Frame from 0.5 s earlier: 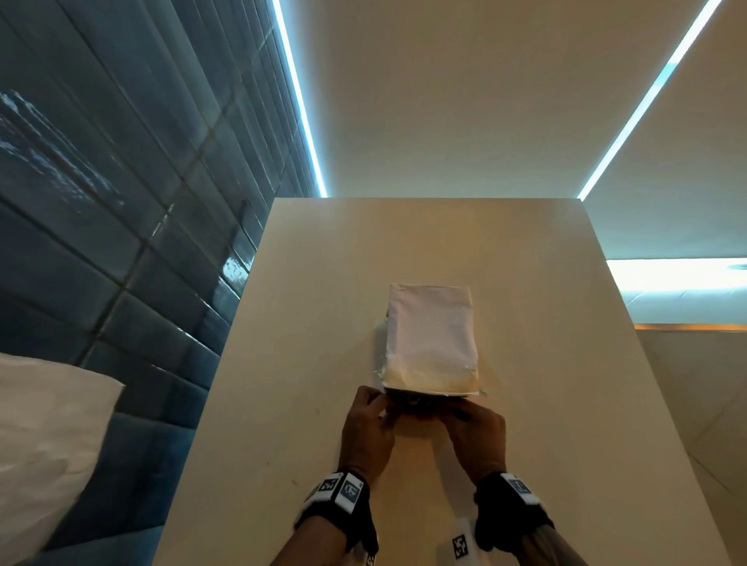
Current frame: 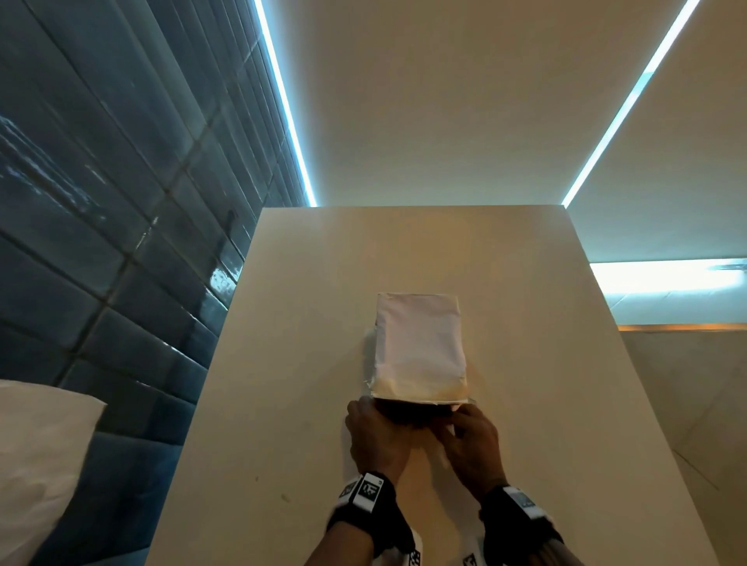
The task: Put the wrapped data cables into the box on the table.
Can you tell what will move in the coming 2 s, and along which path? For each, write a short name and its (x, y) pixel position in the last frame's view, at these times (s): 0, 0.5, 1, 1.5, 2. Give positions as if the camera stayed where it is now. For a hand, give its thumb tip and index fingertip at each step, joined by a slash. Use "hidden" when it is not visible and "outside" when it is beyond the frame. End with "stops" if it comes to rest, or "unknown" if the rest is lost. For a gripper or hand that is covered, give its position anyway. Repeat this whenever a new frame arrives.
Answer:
left hand: (413, 417)/(383, 409) (404, 402)/(382, 382) (387, 414)/(379, 391) (345, 490)/(346, 488) (377, 399)/(389, 395)
right hand: (430, 426)/(430, 424) (431, 404)/(445, 388) (445, 416)/(444, 387) (461, 361)/(449, 355) (467, 346)/(443, 361)

